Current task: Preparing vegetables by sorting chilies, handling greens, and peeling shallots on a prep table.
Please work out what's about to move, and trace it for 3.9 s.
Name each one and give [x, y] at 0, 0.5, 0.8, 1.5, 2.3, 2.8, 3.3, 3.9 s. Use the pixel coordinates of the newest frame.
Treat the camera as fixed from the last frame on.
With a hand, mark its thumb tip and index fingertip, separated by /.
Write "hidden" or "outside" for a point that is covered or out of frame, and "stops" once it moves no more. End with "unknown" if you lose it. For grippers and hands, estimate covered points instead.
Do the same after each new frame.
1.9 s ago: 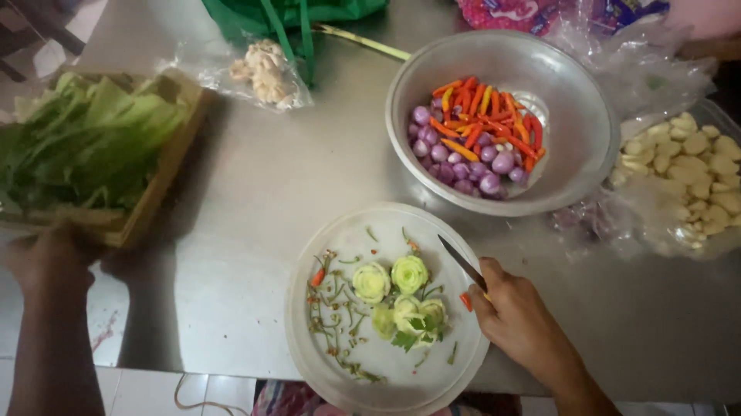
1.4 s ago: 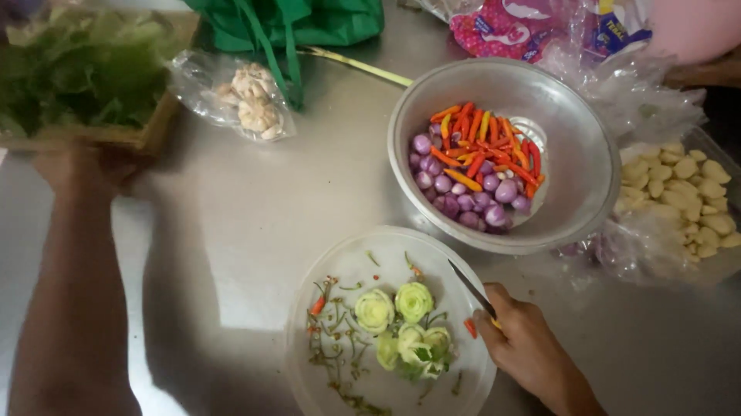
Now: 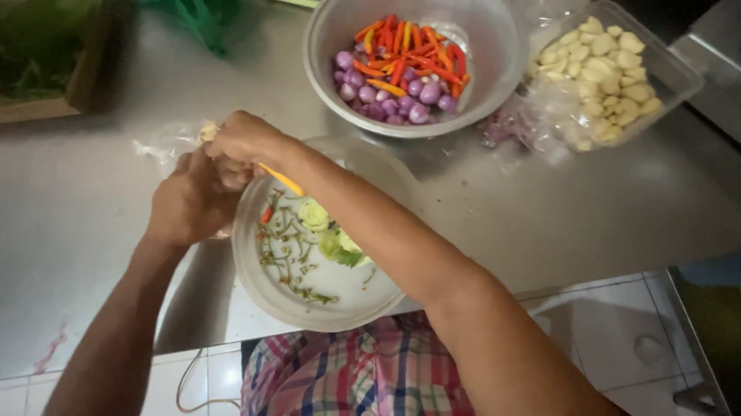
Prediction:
yellow-handled knife: [261, 168] [333, 167] [420, 176] [579, 133] [396, 215] [386, 189] [387, 185] [376, 190]
clear bag of garlic bulbs: [203, 156] [295, 186] [313, 178] [190, 120] stops
clear plastic shallot bag: [527, 121] [527, 121] [527, 121] [518, 134] [310, 229] [293, 239] [312, 228] [321, 225]
bunch of unpeeled shallots: [512, 125] [512, 125] [512, 125] [508, 139] [306, 197] [281, 213] [342, 243] [352, 259]
left hand: [240, 198]/[213, 151] [306, 220]/[292, 153] [321, 217]/[301, 148] [344, 223]/[340, 160] [283, 210]/[296, 171] [272, 216]/[273, 176] [313, 279]/[300, 211] [296, 221]/[306, 211]
right hand: [206, 153]/[219, 159] [303, 180]/[304, 187] [409, 183]/[393, 162] [572, 134]/[573, 118] [368, 245]/[337, 208] [348, 191]/[341, 170] [365, 205]/[361, 194] [351, 207]/[356, 199]

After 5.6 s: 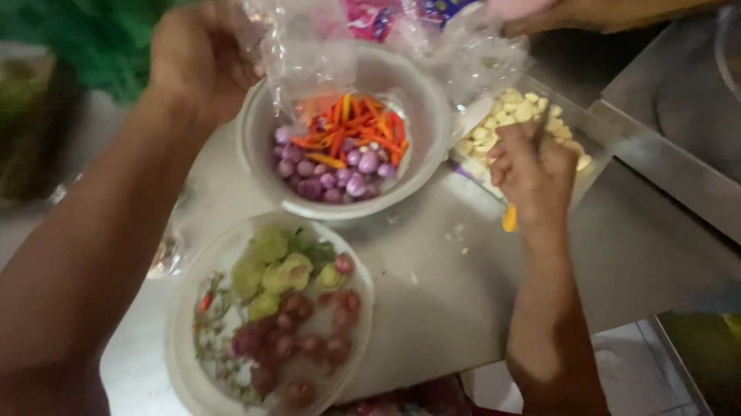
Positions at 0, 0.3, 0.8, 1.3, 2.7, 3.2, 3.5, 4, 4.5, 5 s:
yellow-handled knife: [527, 168] [519, 151] [499, 145] [487, 183] [326, 330] [306, 346] [307, 342] [280, 339] [301, 313] [319, 270]
clear plastic shallot bag: [295, 52] [359, 26] [402, 33] hidden hidden hidden hidden hidden hidden hidden
small purple shallot: hidden hidden hidden hidden [222, 323] [224, 322] [230, 327] [244, 339] [250, 328] [240, 315]
left hand: [249, 29]/[242, 36] [344, 9]/outside [384, 45]/[368, 30] [291, 100]/[280, 107] [221, 337]/[218, 310] [221, 331]/[224, 309] [210, 321]/[219, 318] [257, 347]/[246, 323] [247, 346]/[236, 321] [234, 329]/[243, 300]
right hand: [505, 127]/[495, 144] [498, 130]/[486, 160] [484, 137]/[495, 167] [463, 177]/[445, 174] [320, 313]/[297, 306] [301, 334]/[311, 357] [298, 341]/[282, 295] [248, 343]/[249, 339] [273, 315]/[281, 337] [309, 272]/[325, 278]

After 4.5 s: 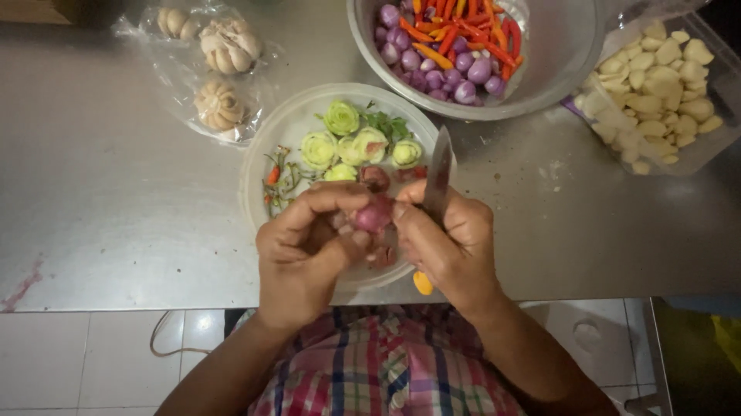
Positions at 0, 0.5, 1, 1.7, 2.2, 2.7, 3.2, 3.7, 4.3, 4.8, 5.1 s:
yellow-handled knife: [433, 210] [424, 178] [401, 210] [379, 236] [381, 236] [382, 234] [380, 232] [399, 244] [403, 232] [394, 236] [387, 230]
small purple shallot: [373, 215] [352, 202] [342, 190] [344, 192] [346, 196] [352, 194] [352, 203] [352, 193] [357, 188] [355, 199] [352, 204]
left hand: [365, 233]/[362, 204] [348, 215]/[354, 188] [334, 204]/[330, 176] [336, 215]/[335, 177] [345, 213]/[345, 182] [351, 211]/[349, 184] [359, 209]/[350, 188] [346, 203]/[346, 174] [356, 209]/[355, 172] [361, 218]/[361, 188] [365, 215]/[356, 197]
right hand: [399, 207]/[406, 232] [412, 177]/[428, 188] [392, 212]/[378, 159] [382, 255]/[364, 194] [382, 248]/[367, 191] [377, 246]/[369, 187] [375, 235]/[355, 185] [387, 228]/[358, 189] [399, 238]/[386, 173] [392, 249]/[375, 189] [389, 238]/[371, 189]

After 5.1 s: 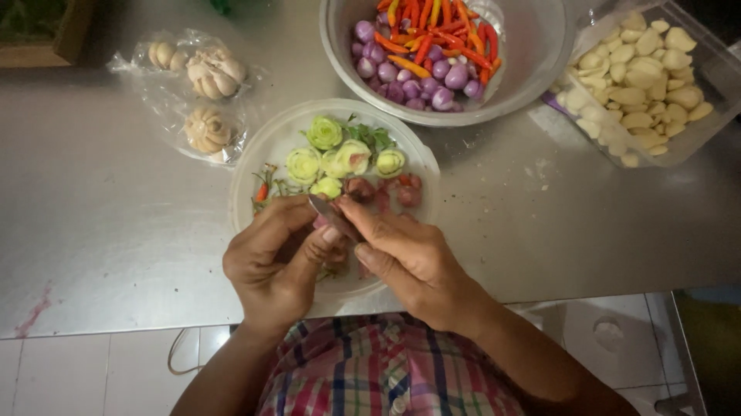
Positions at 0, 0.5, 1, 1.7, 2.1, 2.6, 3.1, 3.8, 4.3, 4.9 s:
yellow-handled knife: [361, 243] [387, 239] [397, 236] [362, 242] [369, 250] [366, 252] [378, 242] [351, 243] [352, 234] [346, 223]
small purple shallot: [324, 220] [329, 209] [316, 197] [315, 204] [327, 219] [328, 222] [324, 199] [309, 207] [313, 210] [315, 206]
left hand: [336, 230]/[329, 213] [329, 216]/[328, 183] [315, 213]/[312, 183] [322, 213]/[313, 193] [338, 226]/[325, 205] [339, 228]/[328, 208] [327, 211]/[324, 185] [316, 221]/[305, 192] [325, 218]/[306, 200] [321, 209]/[309, 199]
right hand: [362, 251]/[344, 203] [377, 231]/[348, 207] [379, 227]/[361, 182] [357, 248]/[339, 197] [361, 246]/[338, 203] [354, 243]/[334, 221] [367, 225]/[340, 184] [347, 251]/[327, 194] [351, 242]/[333, 190] [342, 232]/[326, 188]

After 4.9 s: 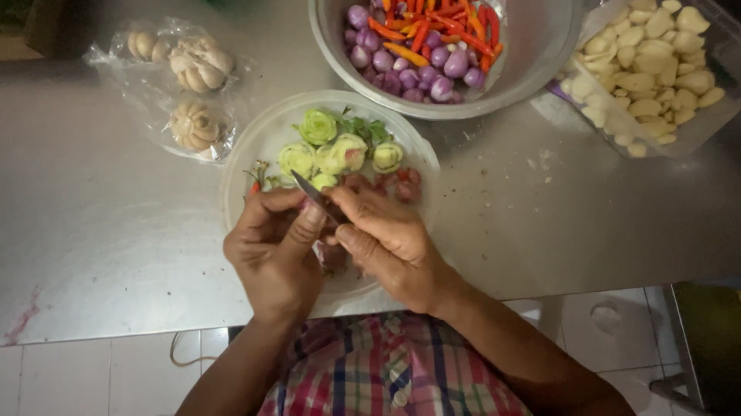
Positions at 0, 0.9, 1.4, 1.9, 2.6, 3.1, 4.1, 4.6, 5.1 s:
yellow-handled knife: [345, 224] [399, 218] [392, 224] [355, 232] [385, 239] [402, 224] [367, 242] [382, 246] [374, 228]
small purple shallot: [313, 206] [328, 187] [314, 182] [315, 195] [330, 199] [310, 193] [316, 206] [329, 206] [327, 196]
left hand: [318, 209]/[306, 199] [318, 196]/[322, 178] [308, 201]/[305, 172] [319, 207]/[312, 179] [318, 206]/[326, 183] [310, 213]/[329, 166] [330, 222]/[309, 190] [328, 216]/[323, 194] [322, 207]/[321, 189]
right hand: [342, 234]/[323, 187] [386, 195]/[368, 187] [380, 220]/[373, 162] [356, 241]/[339, 189] [376, 222]/[344, 190] [389, 206]/[374, 162] [364, 255]/[348, 194] [377, 245]/[356, 196] [370, 240]/[351, 178]

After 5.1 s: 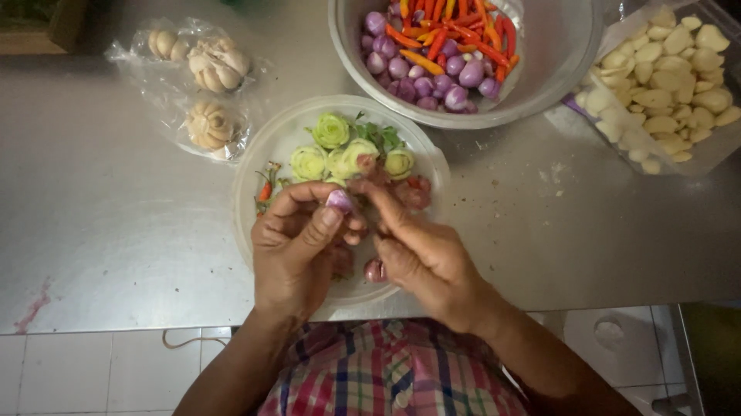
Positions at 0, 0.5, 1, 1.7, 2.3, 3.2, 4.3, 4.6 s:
yellow-handled knife: [384, 237] [378, 245] [403, 247] [375, 252] [411, 244] [429, 234] stops
small purple shallot: [339, 202] [336, 208] [348, 220] [335, 211] [347, 211] [345, 196] [335, 215] [340, 219]
left hand: [334, 213]/[333, 195] [338, 212]/[334, 201] [335, 229]/[346, 205] [343, 229]/[326, 199] [337, 223]/[339, 200] [336, 212]/[337, 184] [323, 218]/[345, 191] [327, 217]/[354, 197]
right hand: [380, 248]/[364, 186] [376, 255]/[358, 202] [399, 236]/[377, 188] [372, 267]/[355, 211] [406, 236]/[393, 184] [418, 215]/[412, 166] [414, 223]/[403, 172] [416, 224]/[404, 176]

